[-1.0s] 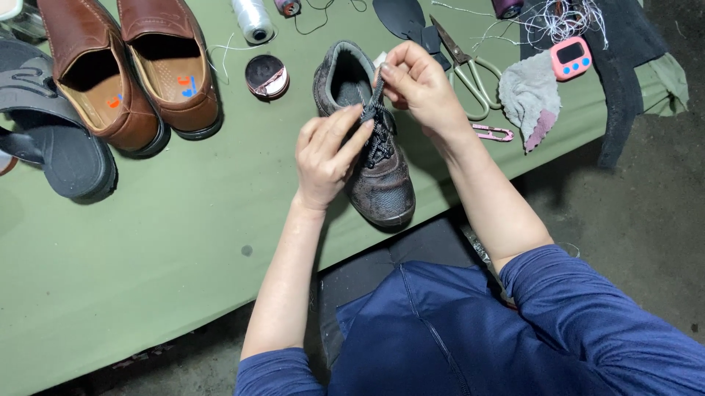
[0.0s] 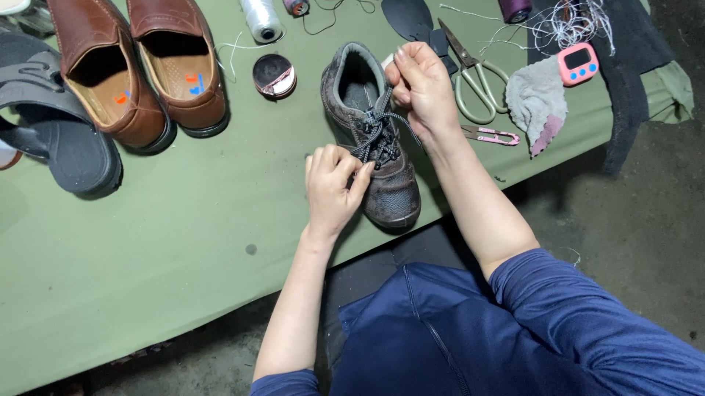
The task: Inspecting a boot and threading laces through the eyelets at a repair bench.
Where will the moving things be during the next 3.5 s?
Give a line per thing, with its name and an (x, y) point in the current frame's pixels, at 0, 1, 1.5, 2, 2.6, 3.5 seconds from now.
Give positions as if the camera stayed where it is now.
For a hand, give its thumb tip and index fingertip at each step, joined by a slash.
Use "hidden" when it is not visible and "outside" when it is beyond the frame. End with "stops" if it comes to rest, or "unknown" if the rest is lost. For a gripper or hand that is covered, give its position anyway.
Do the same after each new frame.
worn dark lace-up work boot: (372, 137) (379, 140) (350, 140) (353, 152) (348, 157) (348, 164)
left hand: (372, 162)/(358, 174) (395, 133)/(367, 110) (365, 136)/(332, 132) (332, 211)/(320, 211) (345, 201)/(337, 190) (297, 167)/(328, 154)
right hand: (397, 51)/(400, 59) (412, 121)/(420, 95) (424, 165)/(434, 120) (436, 89)/(414, 71) (434, 97)/(397, 64) (375, 143)/(377, 115)

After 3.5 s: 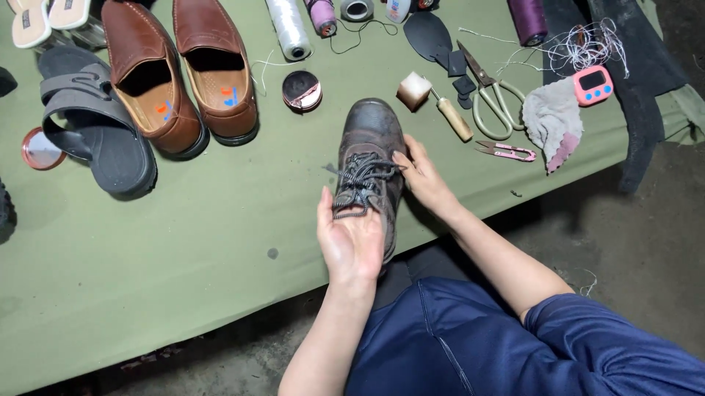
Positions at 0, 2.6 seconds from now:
second dark lace-up work boot: (5, 215) (120, 84)
left hand: (324, 176)/(352, 165) (54, 161)/(96, 152)
right hand: (395, 158)/(397, 131) (392, 200)/(409, 153)

